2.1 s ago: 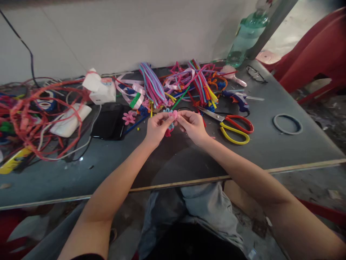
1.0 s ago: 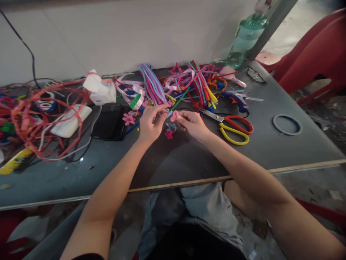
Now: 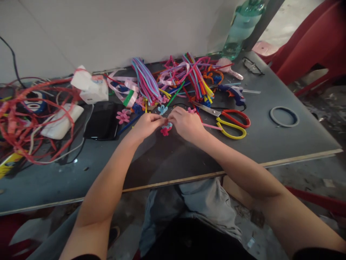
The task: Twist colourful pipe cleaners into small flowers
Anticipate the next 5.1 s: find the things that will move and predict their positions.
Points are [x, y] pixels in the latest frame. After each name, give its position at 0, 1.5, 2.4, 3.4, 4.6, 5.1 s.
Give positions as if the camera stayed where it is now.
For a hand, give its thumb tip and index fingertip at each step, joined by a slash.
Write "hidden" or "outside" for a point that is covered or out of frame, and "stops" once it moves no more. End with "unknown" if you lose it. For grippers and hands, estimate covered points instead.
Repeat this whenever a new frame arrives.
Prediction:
pink pipe cleaner flower: [167, 121] [171, 117] [170, 117] [170, 115] [167, 112] [168, 116]
left hand: [165, 117]/[165, 125] [171, 116]/[170, 117] [168, 116]/[169, 117] [169, 113]/[169, 114] [169, 115]/[168, 108] [169, 115]/[169, 113]
right hand: [172, 117]/[168, 120] [172, 117]/[171, 121] [165, 115]/[170, 121] [171, 113]/[171, 116] [177, 110]/[174, 111] [175, 113]/[172, 114]

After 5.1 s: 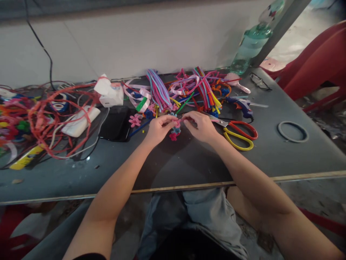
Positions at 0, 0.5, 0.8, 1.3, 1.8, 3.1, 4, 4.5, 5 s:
right hand: [184, 121]/[181, 122] [181, 123]/[180, 128] [182, 123]/[180, 127] [182, 123]/[180, 127] [181, 123]/[178, 127] [187, 115]/[185, 117] [179, 119]/[176, 120] [178, 121]/[177, 123] [179, 123]/[178, 124]

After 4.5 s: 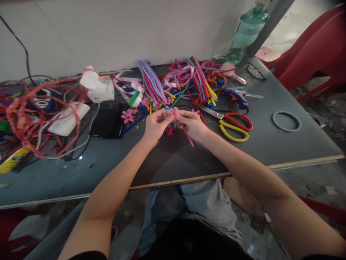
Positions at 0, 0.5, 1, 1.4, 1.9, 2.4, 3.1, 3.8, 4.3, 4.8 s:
pink pipe cleaner flower: [175, 114] [175, 113] [175, 114] [176, 121] [178, 127] [177, 121] [173, 120] stops
left hand: [176, 114]/[172, 115] [177, 114]/[172, 115] [177, 114]/[172, 116] [170, 117]/[177, 114] [174, 124]/[173, 128] [172, 119]/[177, 116] [175, 116]/[173, 123] [177, 115]/[174, 119] stops
right hand: [172, 115]/[172, 116] [173, 117]/[173, 118] [170, 116]/[173, 118] [171, 125]/[176, 125] [177, 126]/[175, 130] [177, 122]/[176, 126] [177, 118]/[173, 120] [173, 118]/[173, 120] stops

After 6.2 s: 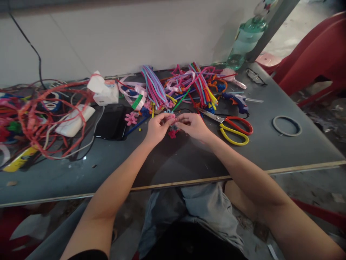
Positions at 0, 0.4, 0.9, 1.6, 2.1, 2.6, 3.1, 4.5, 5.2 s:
left hand: [175, 118]/[174, 117] [175, 117]/[173, 118] [168, 114]/[170, 111] [169, 119]/[172, 115] [172, 119]/[171, 115] [172, 115]/[171, 118] [173, 116]/[171, 115] [176, 117]/[175, 122] [175, 116]/[174, 117]
right hand: [173, 124]/[173, 124] [180, 121]/[176, 120] [180, 120]/[177, 118] [179, 122]/[177, 121] [178, 121]/[176, 120] [177, 119]/[175, 118] [177, 119]/[175, 118] [181, 111]/[178, 111] [185, 110]/[181, 112]

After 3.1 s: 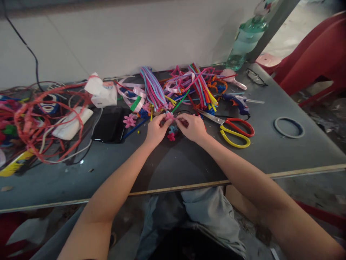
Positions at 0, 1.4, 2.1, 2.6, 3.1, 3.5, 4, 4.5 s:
left hand: [172, 118]/[170, 117] [175, 119]/[174, 124] [174, 118]/[173, 119] [173, 119]/[172, 122] [172, 117]/[171, 119] [172, 117]/[170, 117] [173, 118]/[171, 120] [168, 115]/[172, 113]
right hand: [177, 121]/[175, 120] [180, 113]/[177, 113] [184, 111]/[180, 113] [179, 116]/[178, 117] [175, 120]/[171, 120] [174, 120]/[171, 121] [172, 118]/[173, 121] [173, 119]/[173, 124]

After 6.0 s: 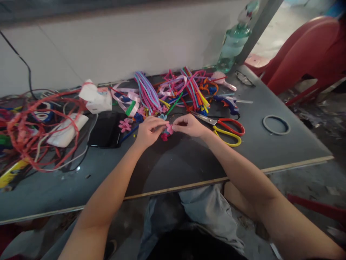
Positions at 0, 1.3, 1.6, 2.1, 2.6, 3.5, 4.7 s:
left hand: [167, 124]/[168, 122] [167, 120]/[167, 122] [168, 121]/[167, 124] [170, 122]/[168, 129] [167, 118]/[167, 124] [169, 121]/[169, 125] [166, 119]/[167, 121]
right hand: [171, 128]/[172, 132] [170, 122]/[171, 126] [168, 125]/[169, 129] [169, 129]/[171, 132] [167, 125]/[168, 129] [174, 116]/[171, 116] [166, 124]/[167, 125]

